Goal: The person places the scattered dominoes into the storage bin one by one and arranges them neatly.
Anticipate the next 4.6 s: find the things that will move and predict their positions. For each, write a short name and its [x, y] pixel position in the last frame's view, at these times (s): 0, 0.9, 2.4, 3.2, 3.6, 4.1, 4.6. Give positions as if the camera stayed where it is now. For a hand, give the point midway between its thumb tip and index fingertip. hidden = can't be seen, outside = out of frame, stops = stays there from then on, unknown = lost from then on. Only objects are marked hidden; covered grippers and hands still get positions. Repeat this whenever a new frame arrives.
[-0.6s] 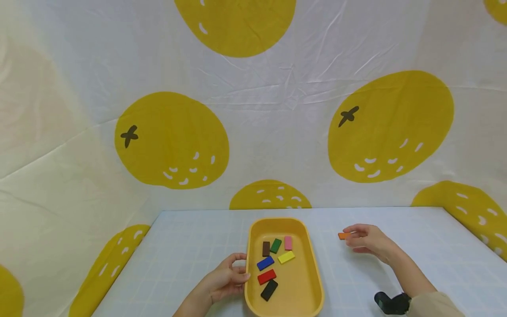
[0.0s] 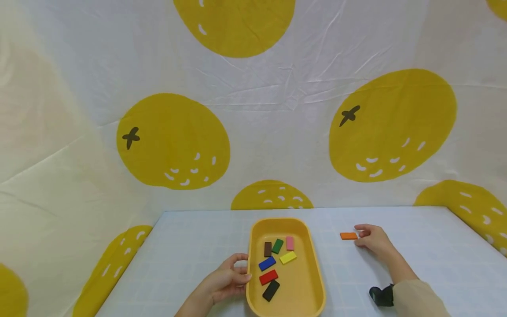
orange domino: [349, 236] [336, 228] [303, 221] [291, 223] [284, 226] [280, 235] [282, 247]
right hand: [358, 237] [341, 233] [305, 224] [293, 226] [287, 230] [284, 238] [285, 249]

